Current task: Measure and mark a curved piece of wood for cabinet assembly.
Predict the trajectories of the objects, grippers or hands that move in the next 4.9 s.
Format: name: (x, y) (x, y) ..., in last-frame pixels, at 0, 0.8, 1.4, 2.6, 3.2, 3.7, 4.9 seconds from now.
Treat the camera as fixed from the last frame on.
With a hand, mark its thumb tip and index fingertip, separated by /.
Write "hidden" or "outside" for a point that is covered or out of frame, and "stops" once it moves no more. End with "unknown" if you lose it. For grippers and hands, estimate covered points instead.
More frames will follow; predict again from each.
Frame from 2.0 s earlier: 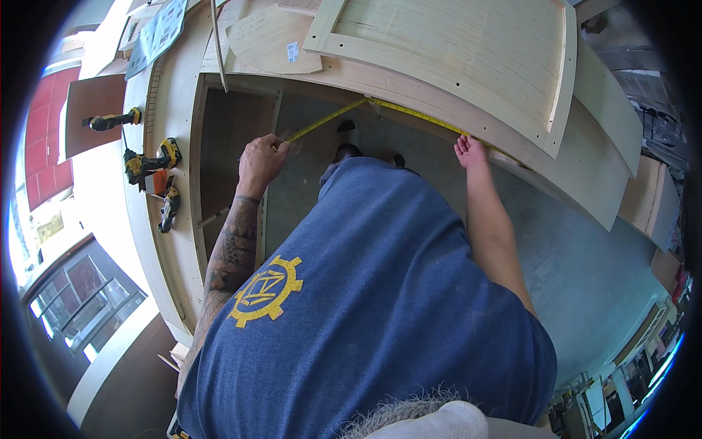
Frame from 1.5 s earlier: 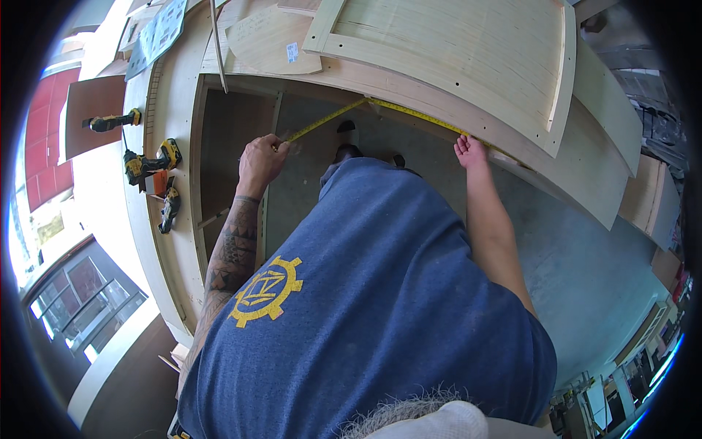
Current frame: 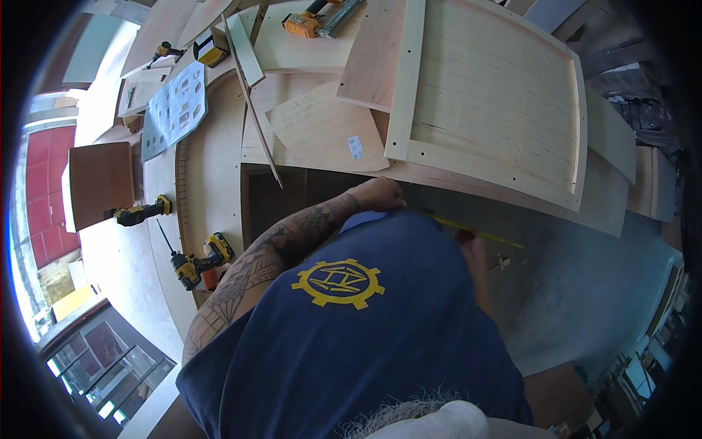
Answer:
yellow tape measure: (461, 228) (451, 238) (467, 251) (480, 245) (477, 243) (473, 245) hidden
yellow pencil: hidden hidden (277, 132) (281, 130) (283, 130) (290, 127) (297, 121)
left hand: (402, 204)/(396, 201) (366, 173)/(372, 183) (288, 129)/(285, 127) (290, 128)/(287, 127) (292, 130)/(289, 128) (298, 126)/(294, 126) (307, 120)/(304, 119)
right hand: (473, 223)/(467, 221) (454, 224)/(444, 222) (471, 239)/(461, 242) (474, 234)/(469, 235) (473, 231)/(468, 232) (469, 231)/(463, 232) unknown

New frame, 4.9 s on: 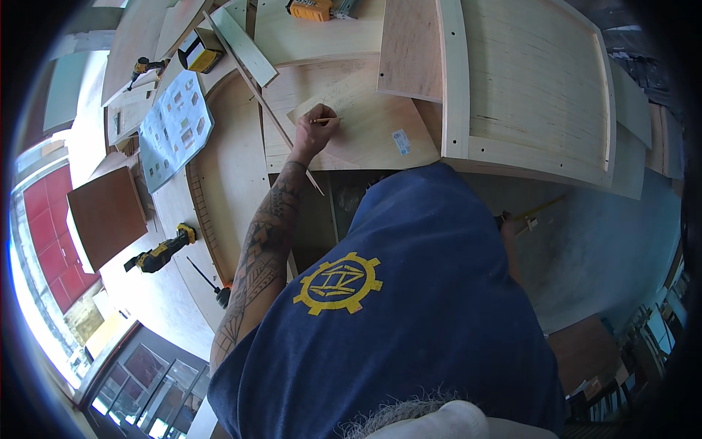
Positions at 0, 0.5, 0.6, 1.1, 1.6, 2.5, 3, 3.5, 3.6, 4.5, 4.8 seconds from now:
yellow tape measure: hidden (508, 221) (508, 219) (510, 219) (508, 219) (497, 220) (484, 235) (479, 237) (481, 241) hidden hidden
yellow pencil: (326, 120) (328, 119) (328, 121) (330, 118) (335, 116) (327, 110) (370, 184) hidden hidden hidden hidden
curved plywood piece with sticker: (365, 122) (365, 122) (365, 122) (365, 122) (365, 122) (365, 122) (365, 122) (365, 122) (365, 122) (365, 122) (344, 130)
left hand: (338, 116)/(333, 115) (338, 117)/(333, 116) (339, 116)/(335, 116) (342, 115)/(336, 115) (346, 112)/(341, 112) (341, 106)/(342, 106) (382, 167)/(378, 156) (384, 149)/(381, 128) (382, 148)/(378, 128) (368, 166)/(355, 159) (356, 159)/(363, 154)

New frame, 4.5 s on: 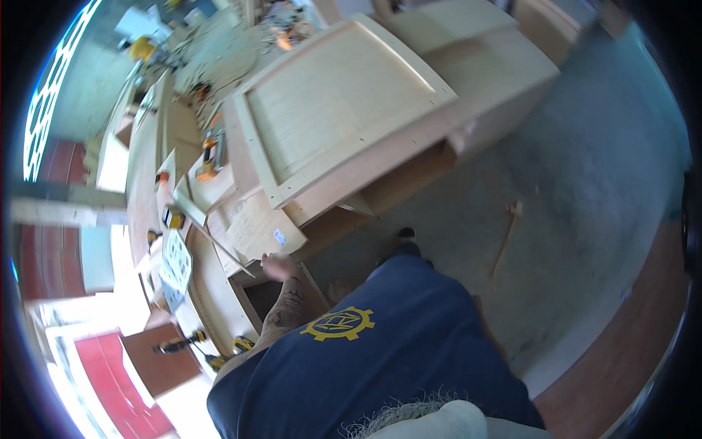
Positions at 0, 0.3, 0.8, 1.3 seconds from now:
curved plywood piece with sticker: (263, 230) (265, 232) (267, 232) (219, 235)
left hand: (275, 245)/(268, 245) (277, 246)/(286, 242) (273, 241)/(281, 244) (230, 239)/(232, 248)
right hand: (467, 295)/(471, 296) (468, 275)/(471, 276) (470, 232)/(474, 232) (528, 248)/(525, 251)

